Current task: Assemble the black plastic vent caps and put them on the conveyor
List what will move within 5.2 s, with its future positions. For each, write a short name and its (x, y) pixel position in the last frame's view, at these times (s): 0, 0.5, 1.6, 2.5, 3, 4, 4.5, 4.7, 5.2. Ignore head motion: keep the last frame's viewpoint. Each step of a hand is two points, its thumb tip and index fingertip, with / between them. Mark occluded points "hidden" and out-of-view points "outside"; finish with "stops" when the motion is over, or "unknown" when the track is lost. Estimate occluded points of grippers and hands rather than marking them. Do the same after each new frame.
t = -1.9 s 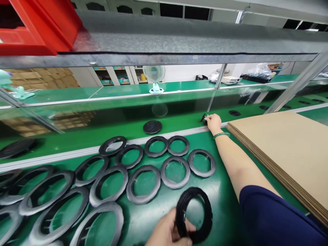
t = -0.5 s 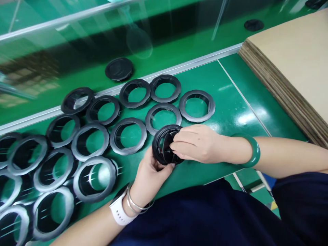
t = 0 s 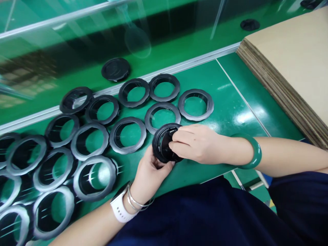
black plastic vent ring: (168, 143) (168, 144) (170, 145) (176, 151) (174, 150) (173, 151) (174, 153) (174, 153) (179, 154)
black plastic vent flap disc: (170, 144) (169, 144) (170, 147) (176, 152) (174, 151) (173, 152) (174, 154) (174, 154) (179, 155)
left hand: (176, 161)/(166, 146) (175, 161)/(166, 145) (175, 161)/(164, 151) (176, 163)/(163, 141) (172, 159)/(163, 142) (170, 157)/(163, 143) (171, 157)/(165, 146) (171, 156)/(166, 146) (171, 160)/(167, 150)
right hand: (176, 144)/(178, 148) (172, 146)/(175, 147) (177, 147)/(165, 139) (175, 137)/(170, 134) (173, 136)/(169, 135) (171, 152)/(167, 137) (174, 154)/(168, 138) (174, 154)/(169, 139) (174, 160)/(167, 144)

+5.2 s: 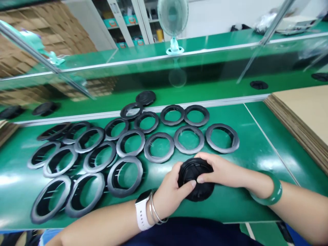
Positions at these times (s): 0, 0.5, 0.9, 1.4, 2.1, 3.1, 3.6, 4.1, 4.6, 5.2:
black plastic vent ring: (196, 179) (207, 174) (204, 170) (206, 165) (199, 120) (183, 93) stops
black plastic vent flap disc: (196, 180) (208, 174) (204, 169) (206, 164) (199, 119) (183, 93) stops
black plastic vent ring: (132, 111) (132, 111) (132, 109) (166, 139) (205, 182) (200, 178) (197, 176) (190, 166) (185, 166) (185, 167)
black plastic vent flap disc: (259, 85) (259, 85) (259, 85) (259, 85) (259, 85) (244, 84) (235, 85) (197, 163) stops
left hand: (194, 181)/(191, 170) (164, 156)/(165, 146) (132, 102)/(127, 108) (145, 145)/(153, 147) (187, 182)/(190, 185) unknown
right hand: (198, 181)/(193, 165) (206, 160)/(196, 156) (206, 156)/(199, 155) (210, 150)/(204, 151) (202, 102)/(200, 109) (242, 86)/(243, 84) (237, 85)/(236, 86) (202, 159)/(199, 157) (199, 169)/(197, 171) (197, 169)/(196, 169)

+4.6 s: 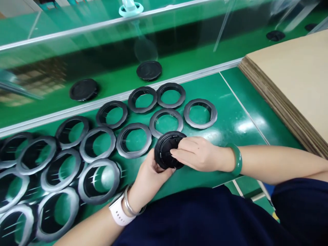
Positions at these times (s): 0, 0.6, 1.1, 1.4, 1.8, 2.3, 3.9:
black plastic vent ring: (171, 150) (171, 151) (171, 151) (173, 152) (172, 151) (175, 161) (180, 139)
black plastic vent flap disc: (172, 151) (172, 151) (172, 152) (174, 153) (172, 152) (175, 162) (181, 136)
left hand: (177, 167)/(167, 149) (177, 168)/(166, 154) (177, 168)/(166, 155) (177, 169)/(167, 156) (178, 170)/(162, 149) (177, 168)/(167, 152) (147, 157)/(148, 153)
right hand: (178, 154)/(176, 156) (176, 154)/(176, 155) (178, 152)/(168, 147) (180, 155)/(169, 145) (180, 141)/(174, 128) (176, 150)/(177, 146) (184, 130)/(176, 123)

